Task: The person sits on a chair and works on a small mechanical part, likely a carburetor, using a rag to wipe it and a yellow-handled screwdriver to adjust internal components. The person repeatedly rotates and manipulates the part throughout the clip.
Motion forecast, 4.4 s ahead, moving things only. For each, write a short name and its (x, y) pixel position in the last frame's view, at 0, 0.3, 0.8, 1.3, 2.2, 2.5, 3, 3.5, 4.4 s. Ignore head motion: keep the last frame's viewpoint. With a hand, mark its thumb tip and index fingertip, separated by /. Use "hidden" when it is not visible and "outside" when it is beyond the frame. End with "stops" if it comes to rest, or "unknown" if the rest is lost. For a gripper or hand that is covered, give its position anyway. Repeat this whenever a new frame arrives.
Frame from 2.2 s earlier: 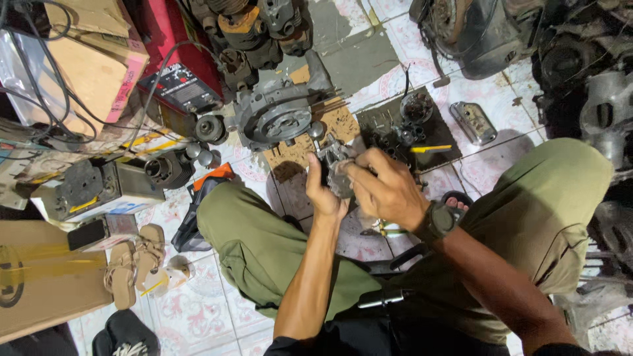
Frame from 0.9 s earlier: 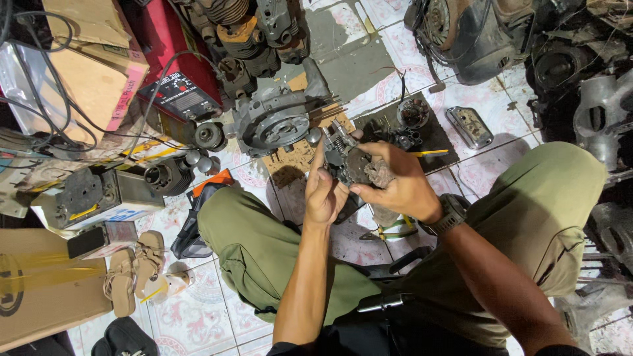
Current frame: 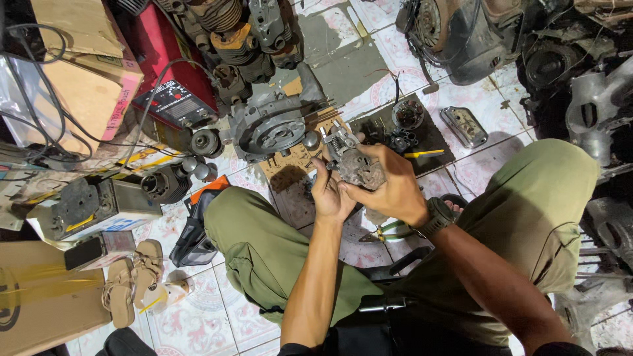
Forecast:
dirty brown rag: (362, 169) (362, 169) (361, 170) (359, 168) (357, 173) (355, 175) (372, 191) (374, 185) (364, 174)
left hand: (315, 163)/(333, 137) (316, 162)/(332, 137) (313, 161)/(348, 141) (314, 159)/(344, 141) (318, 163)/(346, 151) (322, 161)/(342, 160) (311, 155)/(363, 168) (328, 166)/(338, 139) (325, 166)/(340, 150)
right hand: (348, 190)/(361, 154) (346, 189)/(359, 152) (346, 189)/(360, 152) (342, 190)/(358, 146) (336, 192)/(361, 166) (337, 194)/(358, 164) (352, 176)/(371, 148) (351, 180)/(369, 147) (344, 191)/(361, 158)

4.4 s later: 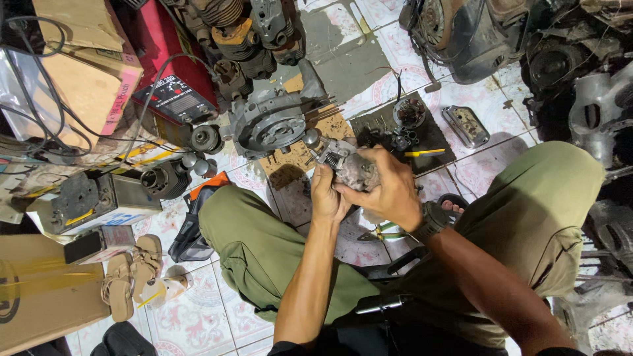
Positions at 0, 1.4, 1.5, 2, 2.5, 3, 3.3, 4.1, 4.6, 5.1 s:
left hand: (323, 165)/(339, 149) (329, 162)/(340, 161) (324, 166)/(337, 158) (336, 164)/(337, 147) (339, 158)/(344, 141) (338, 171)/(337, 158) (339, 172)/(339, 163) (318, 160)/(342, 142) (330, 164)/(343, 155) (334, 175)/(340, 167)
right hand: (341, 190)/(359, 157) (341, 191)/(355, 157) (339, 193)/(354, 158) (345, 186)/(353, 146) (340, 187)/(356, 149) (338, 193)/(350, 152) (338, 192)/(351, 152) (343, 193)/(359, 161) (333, 200)/(348, 169) (337, 199)/(350, 168)

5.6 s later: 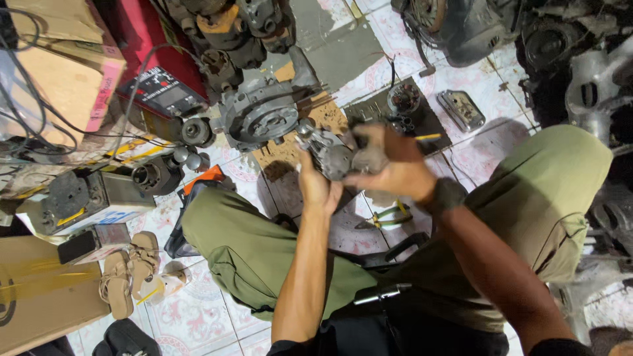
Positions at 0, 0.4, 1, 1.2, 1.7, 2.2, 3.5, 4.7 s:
grey metal mechanical part with spring: (329, 156) (316, 152) (327, 149) (330, 150) (338, 153) (332, 157) (273, 160) (268, 166)
dirty brown rag: (371, 163) (430, 107) (426, 131) (424, 136) stops
left hand: (298, 147)/(327, 138) (294, 153)/(322, 140) (304, 148)/(331, 138) (306, 147)/(331, 140) (317, 151)/(336, 143) (309, 152)/(320, 144) (253, 143)/(281, 150) (256, 165)/(269, 173)
right hand: (343, 186)/(355, 135) (459, 83)/(450, 68) (446, 90)/(460, 87) (442, 100)/(450, 95) (361, 122)/(360, 115) (338, 146)/(336, 142) (271, 153)/(279, 128) (261, 178)/(278, 175)

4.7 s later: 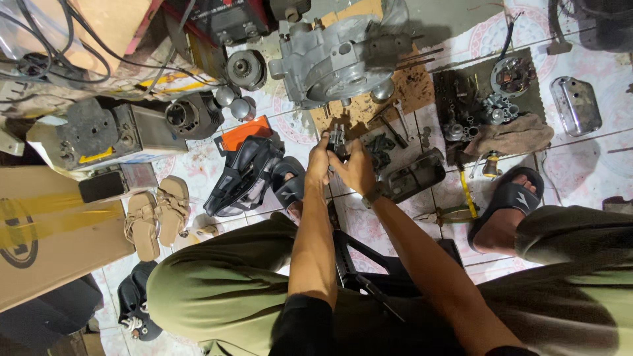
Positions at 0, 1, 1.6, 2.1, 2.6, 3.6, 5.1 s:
grey metal mechanical part with spring: (338, 141) (320, 132) (319, 128) (318, 118) stops
left hand: (326, 140)/(334, 148) (315, 130)/(309, 127) (311, 118)/(314, 129) (317, 115)/(315, 113) (327, 123)/(315, 107) (324, 125)/(298, 88) (303, 105)/(304, 101)
right hand: (328, 156)/(347, 154) (334, 118)/(337, 128) (337, 111)/(334, 123) (330, 108)/(326, 114) (332, 110)/(329, 114) (338, 106)/(331, 113) (325, 110)/(325, 111)

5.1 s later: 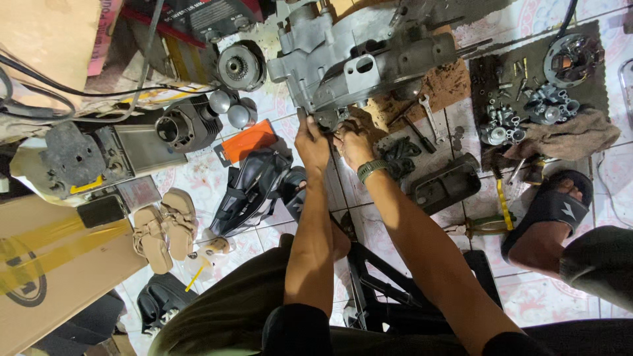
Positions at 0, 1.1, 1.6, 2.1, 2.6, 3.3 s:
small grey carburetor: (400, 156) (400, 156) (400, 156) (400, 156) (395, 154) (377, 158)
left hand: (310, 117)/(311, 109) (299, 117)/(304, 109) (387, 181)/(378, 183) (395, 181)/(404, 171) (404, 197)/(413, 179) (401, 182)/(396, 164)
right hand: (337, 120)/(336, 122) (338, 129)/(336, 127) (378, 195)/(371, 192) (540, 173)/(525, 164) (464, 162)/(459, 153) (449, 167)/(445, 161)

